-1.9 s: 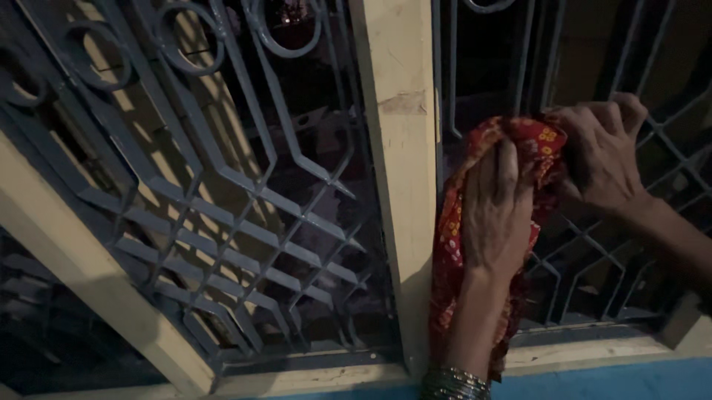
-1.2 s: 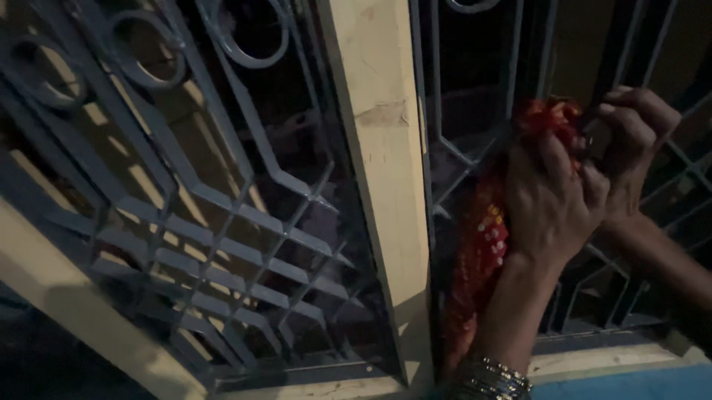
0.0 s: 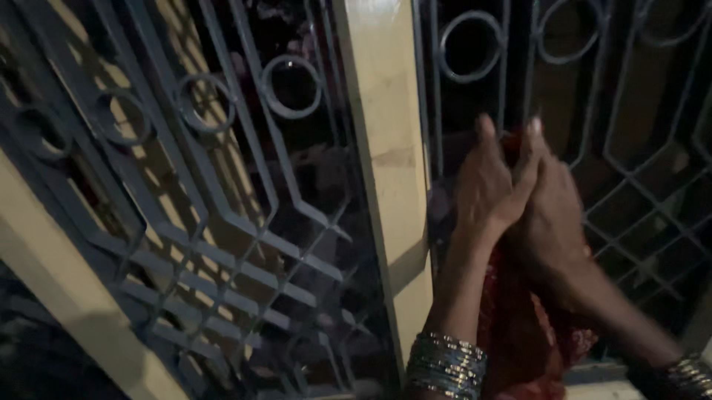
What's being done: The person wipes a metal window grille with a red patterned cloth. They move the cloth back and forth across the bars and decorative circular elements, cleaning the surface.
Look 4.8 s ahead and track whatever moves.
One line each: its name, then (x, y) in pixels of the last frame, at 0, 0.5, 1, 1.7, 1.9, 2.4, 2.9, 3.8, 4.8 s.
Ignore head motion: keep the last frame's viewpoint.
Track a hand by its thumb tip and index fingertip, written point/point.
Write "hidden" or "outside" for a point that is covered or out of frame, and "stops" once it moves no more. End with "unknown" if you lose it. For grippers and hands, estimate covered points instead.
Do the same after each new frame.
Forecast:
red patterned cloth: (523, 300) (536, 282) (559, 286) (534, 294) (541, 277) (531, 283) (587, 220) (570, 258) (592, 278)
left hand: (533, 131)/(482, 113) (534, 117)/(488, 108) (532, 127)/(503, 131) (534, 127)/(501, 155) (531, 128)/(501, 147) (527, 127)/(501, 160) (531, 130)/(500, 146) (535, 133)/(504, 160) (579, 113)/(537, 97)
right hand: (511, 179)/(526, 138) (507, 141)/(505, 127) (579, 201)/(603, 141) (555, 185)/(590, 140) (546, 118)/(584, 75) (535, 188)/(575, 152) (615, 59)/(669, 20) (597, 114)/(599, 101) (589, 191)/(628, 154)

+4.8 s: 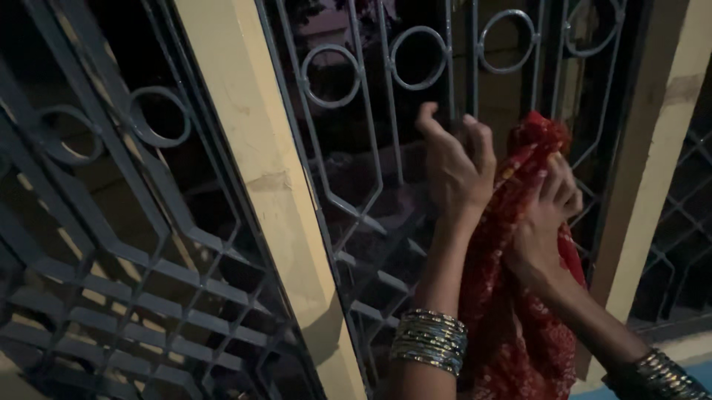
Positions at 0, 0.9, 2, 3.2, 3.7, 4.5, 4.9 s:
red patterned cloth: (512, 278) (528, 222) (517, 276) (553, 258) (538, 253) (535, 259) (547, 259)
left hand: (471, 121)/(437, 106) (472, 101)/(471, 119) (463, 111)/(472, 93) (494, 117)/(473, 139) (473, 132)/(438, 112) (522, 118)/(523, 108) (529, 125)/(537, 104)
right hand: (503, 193)/(530, 155) (534, 82)/(557, 38) (485, 167)/(514, 116) (589, 154)/(575, 119) (524, 154)/(531, 152) (525, 167)/(534, 131) (529, 136)/(540, 151)

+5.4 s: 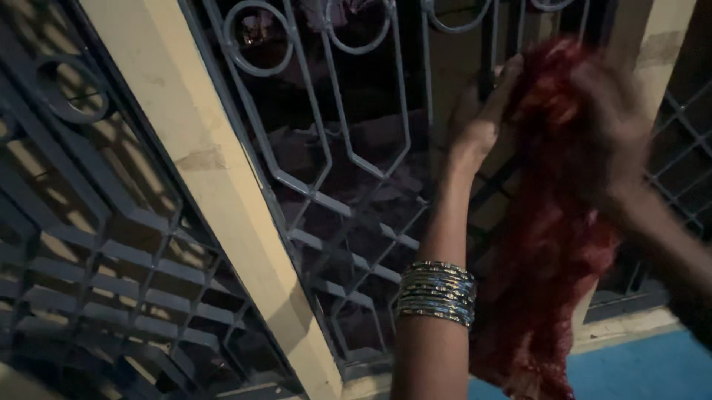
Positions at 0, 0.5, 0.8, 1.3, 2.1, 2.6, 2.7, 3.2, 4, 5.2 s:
red patterned cloth: (545, 222) (545, 217) (561, 211) (538, 244) (519, 263) (516, 252) (520, 282) (527, 259) (578, 274) (570, 239)
left hand: (511, 69)/(521, 59) (515, 62)/(512, 58) (516, 53)/(521, 72) (510, 56)/(496, 103) (502, 70)/(510, 95) (510, 69)/(502, 53) (513, 81)/(488, 67) (539, 159)/(524, 116) (573, 196)/(578, 137) (539, 170)/(527, 118)
right hand: (549, 111)/(567, 65) (542, 94)/(555, 57) (547, 81)/(552, 44) (538, 151)/(540, 110) (531, 211)/(526, 184) (482, 147)/(509, 108) (480, 181)/(495, 145) (499, 180)/(507, 145) (545, 158)/(563, 126) (579, 174)/(599, 121)

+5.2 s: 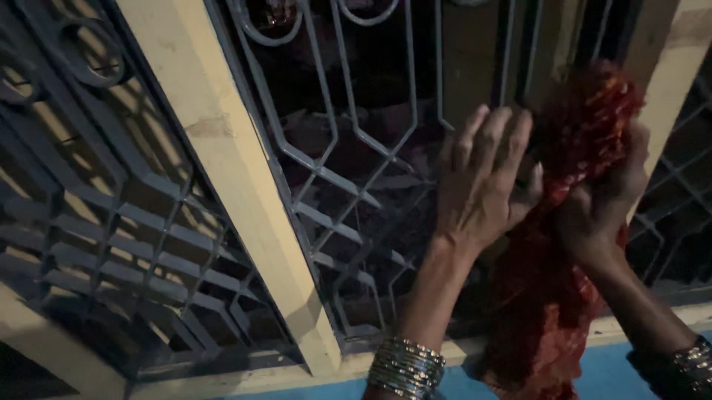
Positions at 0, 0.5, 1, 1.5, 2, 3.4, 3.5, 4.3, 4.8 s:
red patterned cloth: (556, 244) (505, 263) (488, 255) (501, 258) (498, 248) (450, 250) (448, 251) (437, 249) (457, 249)
left hand: (531, 171)/(522, 116) (464, 145)/(482, 107) (465, 128)/(485, 102) (470, 130)/(485, 108) (487, 141)/(506, 101) (401, 157)/(416, 130) (394, 156)/(417, 129) (403, 156)/(416, 128) (394, 158)/(416, 128)
right hand: (572, 178)/(598, 124) (486, 186)/(495, 135) (493, 115)/(486, 96) (508, 123)/(521, 125) (505, 165)/(506, 149) (435, 134)/(436, 119) (437, 156)/(435, 133) (433, 163)/(427, 151) (451, 190)/(451, 179)

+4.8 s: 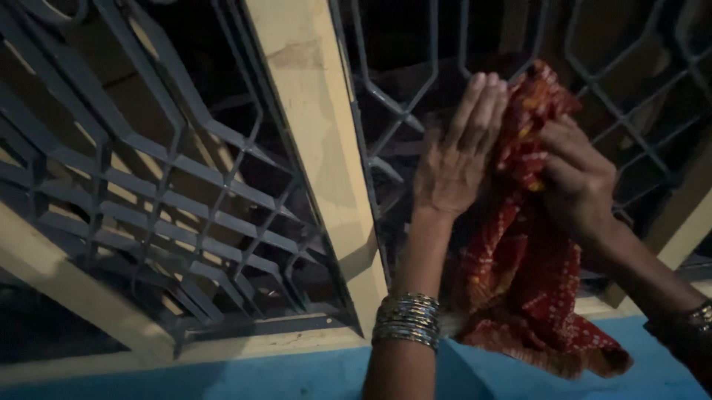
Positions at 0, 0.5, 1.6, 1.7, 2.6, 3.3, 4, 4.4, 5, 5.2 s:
red patterned cloth: (528, 233) (560, 258) (475, 261) (474, 263) (466, 248) (471, 261) (477, 274) (466, 274) (481, 250) (477, 313)
left hand: (457, 126)/(497, 89) (489, 133)/(510, 83) (461, 110)/(458, 73) (463, 110)/(462, 77) (451, 184)/(444, 155) (478, 173)/(452, 164) (470, 180)/(452, 165) (459, 190)/(451, 180) (475, 241)/(460, 228) (484, 260)/(473, 267)
right hand: (525, 165)/(527, 152) (608, 172)/(570, 141) (462, 166)/(461, 133) (459, 156)/(462, 127) (483, 178)/(480, 130) (470, 158)/(470, 135) (463, 163)/(467, 132) (468, 175)/(471, 146) (463, 263)/(492, 191) (474, 291)/(489, 235)

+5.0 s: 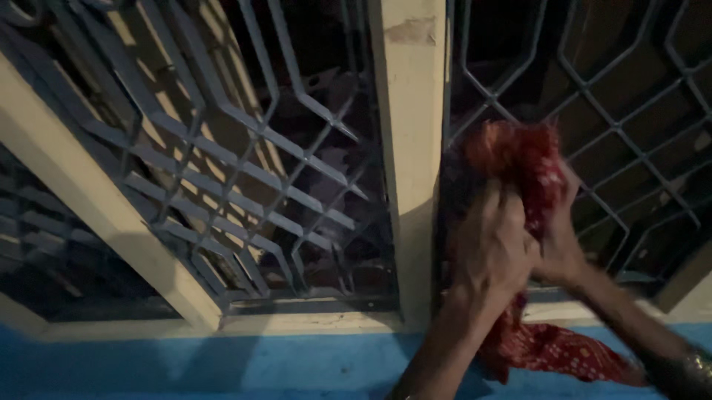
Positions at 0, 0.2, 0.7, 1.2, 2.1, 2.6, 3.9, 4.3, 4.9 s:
red patterned cloth: (528, 228) (516, 289) (484, 273) (484, 289) (497, 285) (509, 272) (556, 252) (554, 261) (609, 275)
left hand: (525, 219)/(510, 206) (533, 237)/(520, 243) (494, 158)/(491, 133) (517, 184)/(511, 158) (512, 178)/(507, 158) (524, 184)/(515, 153) (593, 176)/(615, 139) (592, 176)/(606, 141) (625, 224)/(627, 182)
right hand: (507, 240)/(544, 171) (511, 269)/(528, 217) (462, 207)/(496, 165) (475, 220)/(483, 196) (517, 217)/(511, 197) (499, 227)/(521, 187) (548, 192)/(579, 160) (572, 192)/(593, 164) (682, 215)/(681, 168)

